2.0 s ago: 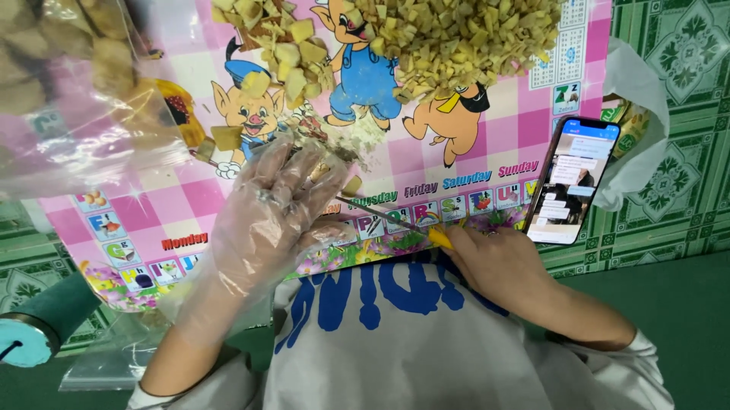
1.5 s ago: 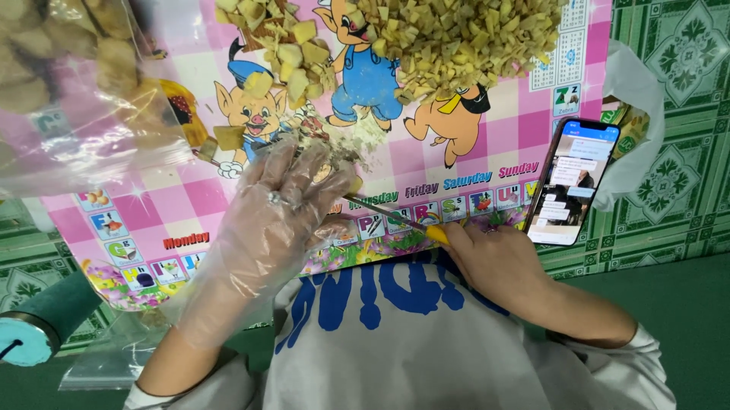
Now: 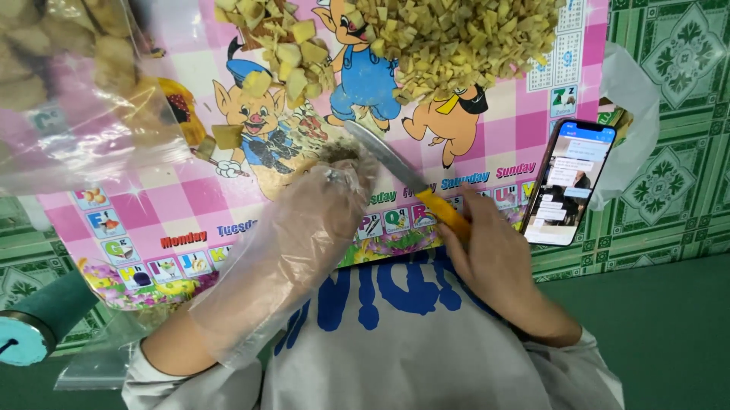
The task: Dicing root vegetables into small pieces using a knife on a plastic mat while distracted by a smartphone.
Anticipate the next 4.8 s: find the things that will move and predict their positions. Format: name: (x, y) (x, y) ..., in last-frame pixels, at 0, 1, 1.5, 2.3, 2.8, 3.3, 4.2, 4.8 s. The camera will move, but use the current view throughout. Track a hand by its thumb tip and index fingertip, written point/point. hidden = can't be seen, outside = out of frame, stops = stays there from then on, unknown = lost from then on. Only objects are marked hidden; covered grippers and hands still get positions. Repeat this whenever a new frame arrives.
left hand: (344, 198)/(367, 165) (353, 199)/(368, 154) (336, 198)/(361, 157) (329, 208)/(361, 158) (343, 200)/(357, 170) (332, 210)/(362, 167) (337, 206)/(365, 164) (339, 205)/(361, 168)
right hand: (448, 227)/(463, 190) (553, 237)/(633, 163) (550, 226)/(628, 155) (566, 227)/(626, 155) (558, 235)/(620, 158) (557, 241)/(621, 161) (563, 227)/(630, 158) (556, 226)/(636, 160)

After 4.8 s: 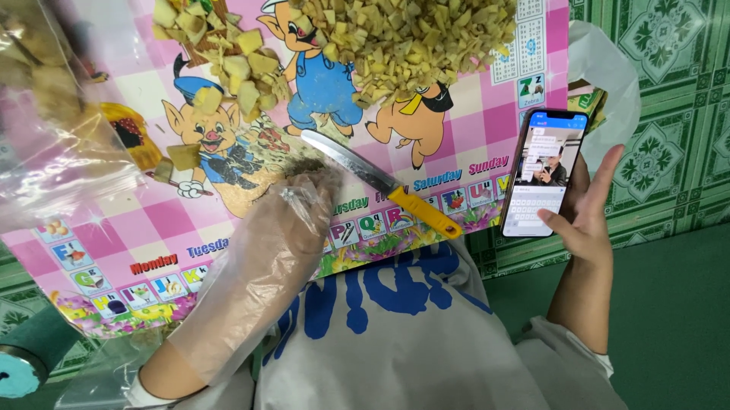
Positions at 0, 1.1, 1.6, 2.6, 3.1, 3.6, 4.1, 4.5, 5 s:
left hand: (309, 215)/(328, 176) (301, 217)/(328, 171) (302, 222)/(320, 184) (306, 220)/(327, 178) (302, 217)/(328, 173) (315, 207)/(331, 178) (311, 189)/(308, 209) (303, 188)/(297, 186) (298, 189)/(294, 183)
right hand: (542, 216)/(616, 146) (539, 224)/(619, 151) (545, 216)/(619, 149) (561, 200)/(614, 140) (558, 217)/(605, 139) (547, 226)/(602, 140) (536, 219)/(611, 143) (523, 200)/(610, 142) (542, 218)/(615, 142)

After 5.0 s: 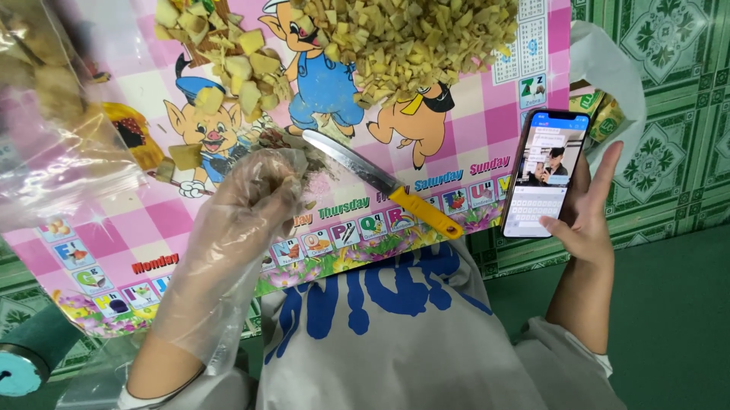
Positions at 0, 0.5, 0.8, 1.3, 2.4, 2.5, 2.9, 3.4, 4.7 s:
left hand: (299, 191)/(294, 185) (295, 196)/(294, 178) (301, 159)/(294, 168) (283, 99)/(313, 56) (294, 137)/(295, 132) (354, 82)/(363, 82) (202, 121)/(204, 92) (195, 180)/(189, 139) (212, 202)/(225, 188)
right hand: (543, 220)/(615, 144) (563, 199)/(621, 138) (608, 203)/(674, 156) (426, 229)/(417, 208) (411, 229)/(405, 212) (418, 231)/(415, 215) (568, 214)/(547, 187) (431, 249)/(431, 230) (400, 225)/(400, 213)

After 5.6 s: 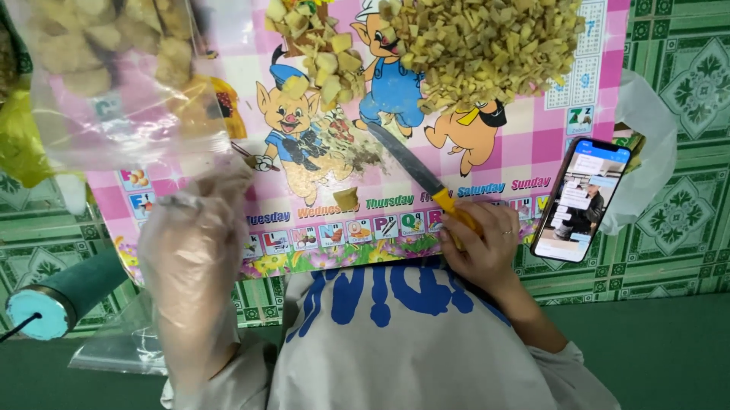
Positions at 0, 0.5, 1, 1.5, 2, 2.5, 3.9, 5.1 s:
yellow-handled knife: (431, 186) (430, 186) (435, 188) (434, 187) (437, 192) (428, 212) (439, 215) (446, 215)
squarish ginger slice: (346, 198) (346, 198) (346, 198) (357, 192) (369, 185) stops
left hand: (223, 182)/(227, 213) (287, 186)/(292, 169) (325, 180)/(335, 156) (373, 204)/(374, 180) (376, 205)/(357, 183) (379, 201)/(357, 188) (365, 200)/(356, 197) (379, 211)/(355, 203)
right hand: (443, 226)/(447, 215) (442, 226)/(443, 216) (445, 226)/(448, 217) (453, 220)/(455, 207) (462, 221)/(459, 197) (463, 244)/(457, 224) (479, 251)/(479, 239) (489, 250)/(487, 235)

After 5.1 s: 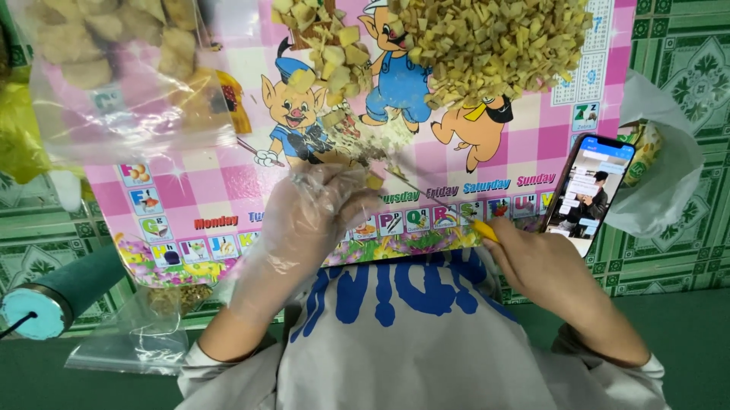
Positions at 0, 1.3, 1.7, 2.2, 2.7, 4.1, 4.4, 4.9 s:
yellow-handled knife: (449, 208) (426, 209) (435, 213) (436, 210) (427, 210) (522, 214) (490, 154) (469, 157)
squarish ginger slice: (372, 180) (379, 186) (386, 188) (386, 183) (383, 180) (402, 169) (409, 174) (376, 173)
left hand: (384, 202)/(360, 193) (377, 190)/(378, 164) (388, 198)/(387, 166) (380, 203)/(381, 156) (383, 201)/(377, 163) (404, 183)/(411, 142) (414, 182)/(407, 149) (355, 149)/(385, 133)
right hand: (492, 243)/(491, 229) (465, 237)/(471, 229) (476, 242)/(484, 232) (475, 236)/(486, 220) (467, 236)/(477, 225) (544, 244)/(548, 217) (506, 203)/(522, 168) (589, 240)/(660, 170)

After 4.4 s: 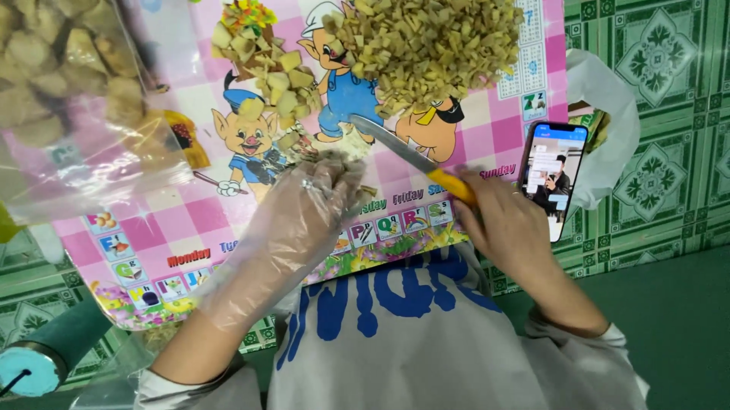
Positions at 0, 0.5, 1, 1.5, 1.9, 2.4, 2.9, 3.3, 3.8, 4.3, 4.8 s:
yellow-handled knife: (427, 166) (407, 171) stops
squarish ginger slice: (360, 191) (328, 195) (293, 199) (263, 188) (257, 190) (258, 188) (259, 187) (258, 187) (269, 190) (265, 192) (264, 186)
left hand: (366, 199)/(357, 167) (302, 176)/(327, 157) (317, 176)/(306, 195) (267, 166)/(266, 160) (252, 160)/(255, 165) (255, 161)/(263, 161) (257, 164)/(260, 165) (256, 158)/(261, 158) (265, 169)/(266, 164) (265, 166)/(264, 156) (259, 172)/(265, 162)
right hand: (464, 204)/(473, 169) (553, 229)/(602, 155) (545, 238)/(604, 155) (565, 237)/(600, 146) (557, 232)/(577, 150) (552, 228)/(578, 149) (533, 208)/(593, 141) (547, 218)/(592, 142) (554, 223)/(579, 144) (549, 231)/(582, 148) (527, 208)/(605, 143)

